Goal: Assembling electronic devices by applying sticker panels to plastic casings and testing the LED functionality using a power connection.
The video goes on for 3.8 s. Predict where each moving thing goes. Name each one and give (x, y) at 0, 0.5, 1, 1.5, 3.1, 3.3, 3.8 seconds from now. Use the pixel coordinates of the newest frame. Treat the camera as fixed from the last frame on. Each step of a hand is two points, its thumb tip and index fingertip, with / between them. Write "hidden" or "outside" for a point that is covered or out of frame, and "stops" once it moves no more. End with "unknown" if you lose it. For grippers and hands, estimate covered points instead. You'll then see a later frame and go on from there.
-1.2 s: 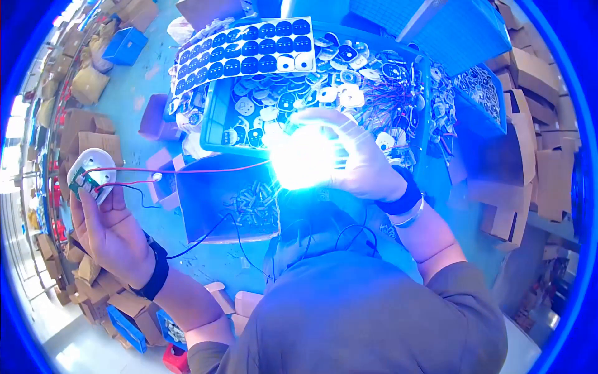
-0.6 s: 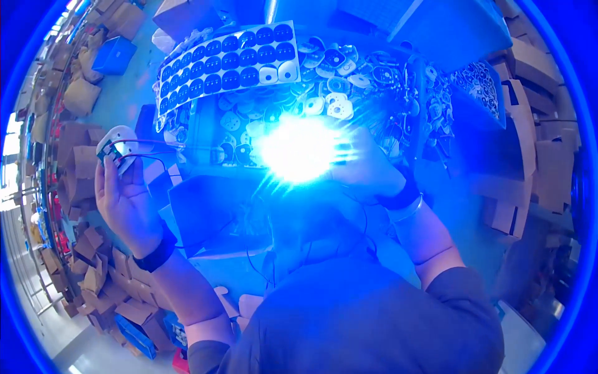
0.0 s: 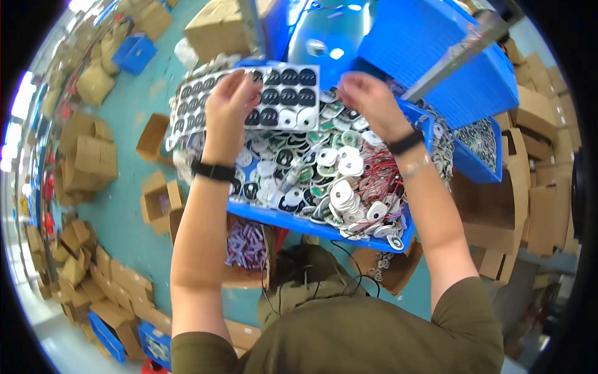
purple battery with red connector lead: hidden hidden (223, 236) (225, 272) hidden hidden hidden
white round casing with green circuit board: hidden hidden hidden hidden (241, 278) (228, 298) (236, 304)
left hand: (246, 86)/(239, 73) (208, 232)/(209, 231) (225, 237)/(223, 239) (223, 272)/(224, 264) (239, 276)/(232, 247) (222, 293)/(221, 268) (222, 299)/(225, 276)
right hand: (348, 84)/(345, 77) (299, 223)/(295, 217) (264, 254)/(261, 249) (227, 270)/(225, 265) (267, 276)/(271, 271) (252, 296)/(255, 297) (254, 306)/(249, 309)

